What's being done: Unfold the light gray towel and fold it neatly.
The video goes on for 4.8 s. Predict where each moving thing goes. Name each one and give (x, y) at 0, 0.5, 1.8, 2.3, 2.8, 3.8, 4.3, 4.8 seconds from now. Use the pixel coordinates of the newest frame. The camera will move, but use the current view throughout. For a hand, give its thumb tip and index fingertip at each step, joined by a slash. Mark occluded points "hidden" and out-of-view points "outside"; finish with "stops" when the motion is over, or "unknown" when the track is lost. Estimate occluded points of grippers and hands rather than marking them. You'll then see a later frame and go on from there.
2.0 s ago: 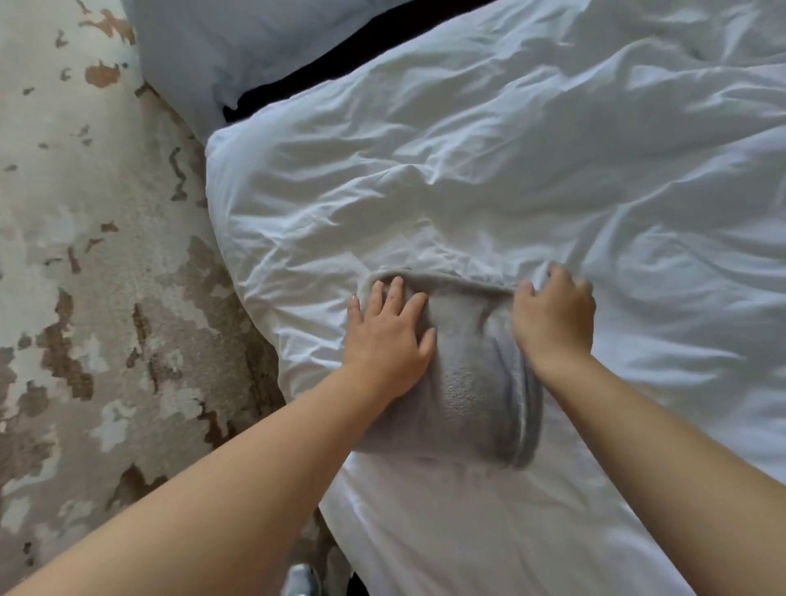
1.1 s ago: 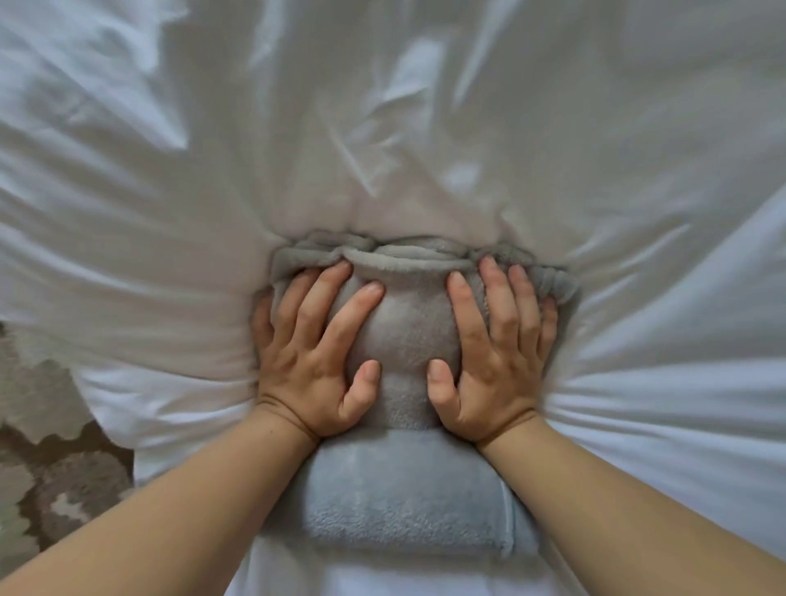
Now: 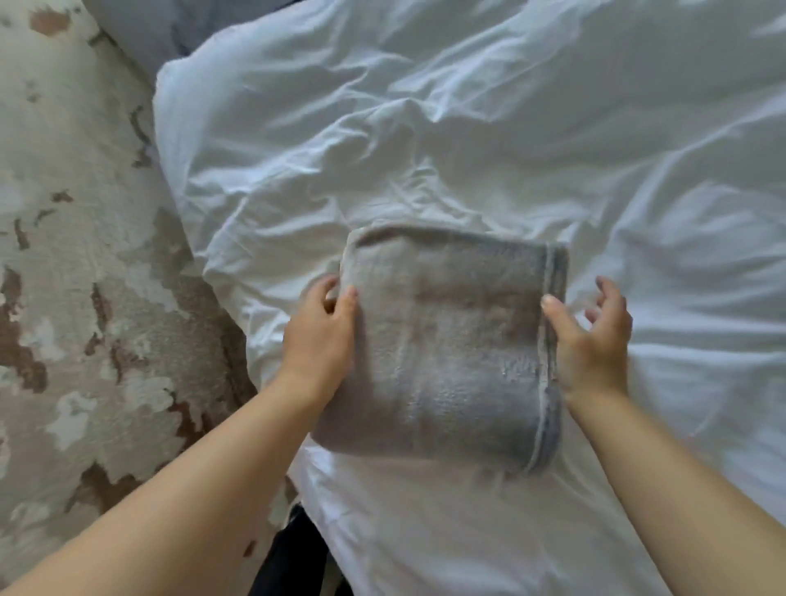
light gray towel: (445, 347) (441, 379) (429, 344) (446, 360) (430, 355) (435, 350) (432, 354) (426, 335)
left hand: (353, 283)/(345, 272) (351, 365)/(342, 378) (411, 316)/(393, 276) (433, 285)/(437, 230) (495, 312)/(544, 296) (469, 308)/(530, 295) (406, 313)/(458, 298) (452, 266)/(449, 263)
right hand: (543, 292)/(587, 274) (528, 371)/(536, 378) (439, 317)/(462, 272) (521, 327)/(569, 286) (478, 369)/(530, 384) (502, 421)/(562, 455) (411, 392)/(455, 403) (462, 379)/(442, 392)

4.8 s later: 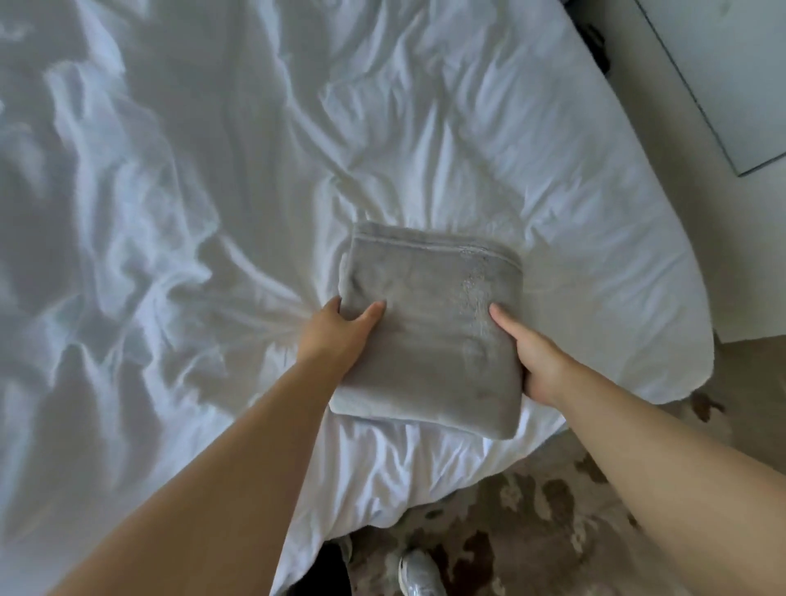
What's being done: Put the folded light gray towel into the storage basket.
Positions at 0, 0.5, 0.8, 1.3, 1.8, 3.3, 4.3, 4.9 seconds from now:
light gray towel: (430, 332) (324, 484) hidden hidden hidden hidden hidden hidden
left hand: (380, 299)/(355, 303) (190, 495)/(226, 449) unknown
right hand: (483, 310)/(468, 329) (408, 448)/(381, 398) unknown

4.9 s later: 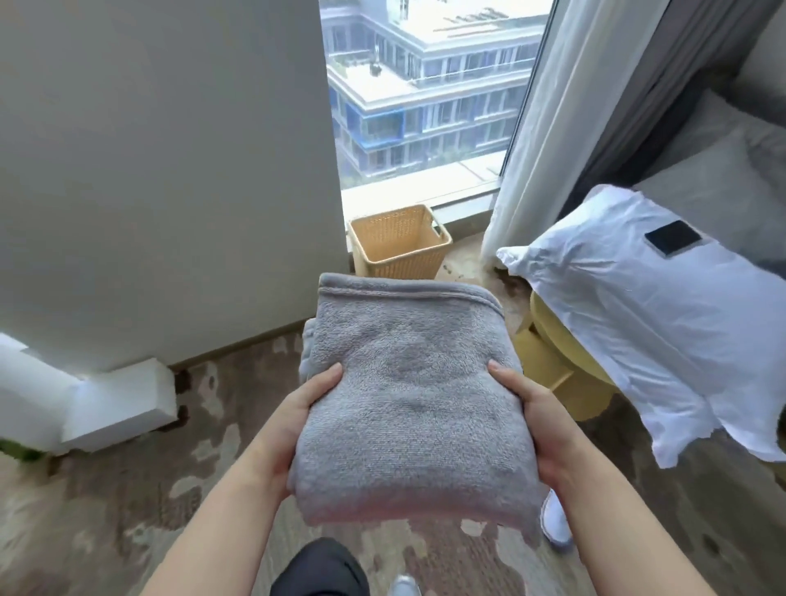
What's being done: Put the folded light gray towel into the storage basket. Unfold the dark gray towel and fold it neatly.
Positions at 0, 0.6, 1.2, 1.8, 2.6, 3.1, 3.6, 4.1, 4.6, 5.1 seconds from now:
light gray towel: (415, 399) (447, 181) (431, 177) (394, 250) (397, 267) (396, 278) (396, 255) (396, 255) (396, 255) hidden
left hand: (347, 373)/(370, 381) (413, 157)/(418, 174) (413, 169)/(411, 171) (381, 239)/(380, 241) (392, 261)/(385, 255) (388, 273)/(381, 270) (391, 200)/(392, 207) (376, 97)/(385, 89) (374, 199)/(392, 187) (419, 433)/(428, 409)
right hand: (481, 369)/(456, 376) (485, 161)/(472, 177) (452, 168)/(447, 173) (404, 244)/(401, 247) (397, 261)/(395, 253) (394, 271)/(392, 264) (412, 201)/(412, 205) (411, 127)/(418, 126) (360, 177)/(369, 171) (295, 357)/(306, 339)

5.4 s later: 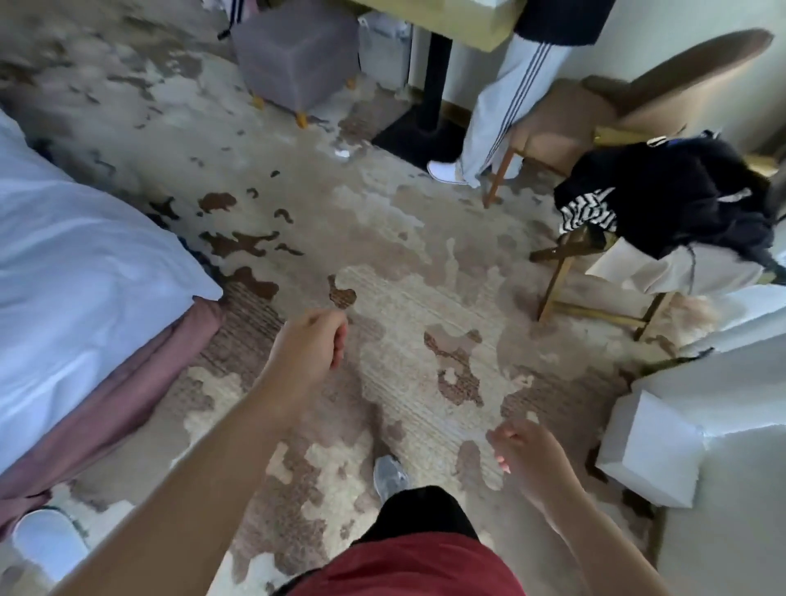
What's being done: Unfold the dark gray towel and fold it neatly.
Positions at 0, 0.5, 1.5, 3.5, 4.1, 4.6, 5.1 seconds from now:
left hand: (334, 324)/(338, 346) (207, 277)/(210, 279) (43, 47)/(54, 45) outside unknown
right hand: (488, 434)/(487, 446) (282, 143)/(290, 146) (140, 39)/(143, 30) outside unknown

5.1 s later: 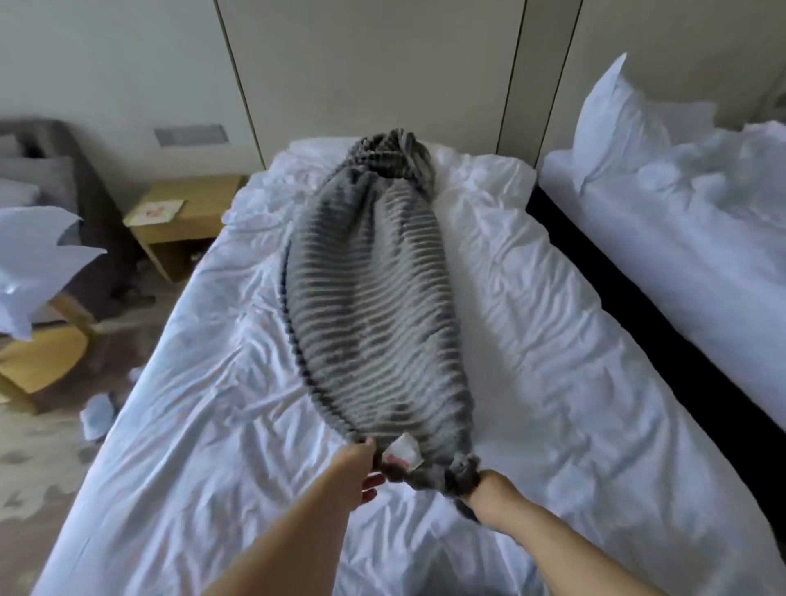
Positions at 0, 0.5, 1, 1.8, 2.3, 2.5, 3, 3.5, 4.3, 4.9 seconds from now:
dark gray ribbed towel: (378, 301) (493, 559) (451, 476) (251, 194) (269, 148) (297, 170) (319, 194) (315, 188) (310, 192) (314, 209)
left hand: (375, 441)/(383, 456) outside/(446, 573) (349, 493)/(362, 505) (205, 268)/(213, 276) (304, 297)/(305, 301) (286, 306)/(284, 304) (199, 288)/(199, 295) (326, 290)/(335, 283) (350, 219)/(361, 234) (364, 303)/(364, 302)
right hand: (459, 500)/(462, 504) outside (424, 450)/(385, 475) (425, 268)/(415, 265) (316, 316)/(302, 331) (358, 273)/(320, 297) (453, 210)/(450, 214) (393, 256)/(382, 282) (332, 259)/(332, 253) (390, 266)/(405, 258)

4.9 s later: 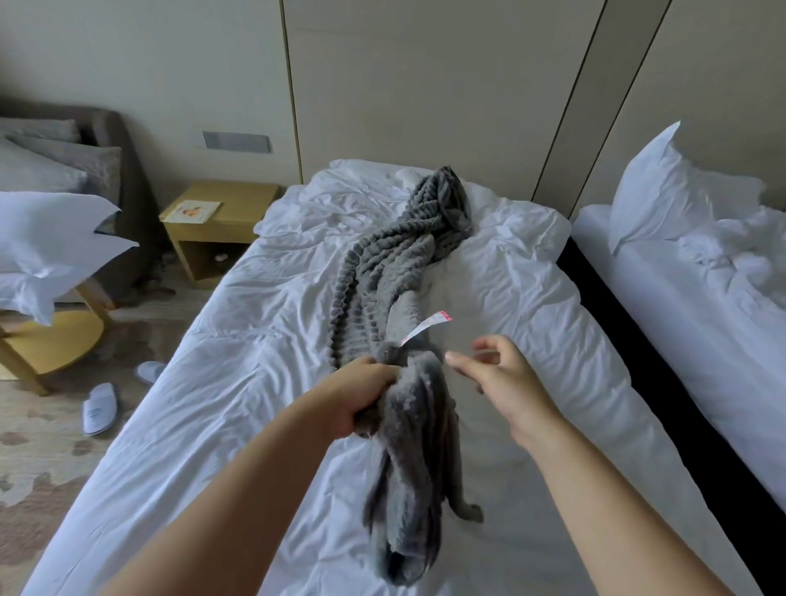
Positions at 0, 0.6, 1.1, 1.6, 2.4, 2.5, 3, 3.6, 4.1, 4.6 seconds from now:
dark gray ribbed towel: (395, 332) (393, 360) (395, 351) (389, 382) (389, 452) (391, 481) (427, 318) (471, 5) (424, 290) (430, 341)
left hand: (406, 384)/(406, 384) (336, 398)/(315, 400) (339, 429)/(334, 434) (387, 411)/(372, 377) (376, 499)/(372, 492) (374, 540)/(372, 532) (396, 321)/(397, 326) outside (313, 323)/(306, 323) (333, 467)/(335, 463)
right hand: (441, 353)/(454, 340) (507, 516)/(507, 518) (480, 465)/(485, 473) (411, 413)/(422, 396) (423, 513)/(437, 511) (425, 560)/(441, 554) (456, 321)/(469, 317) outside (473, 380)/(482, 372) (522, 545)/(518, 554)

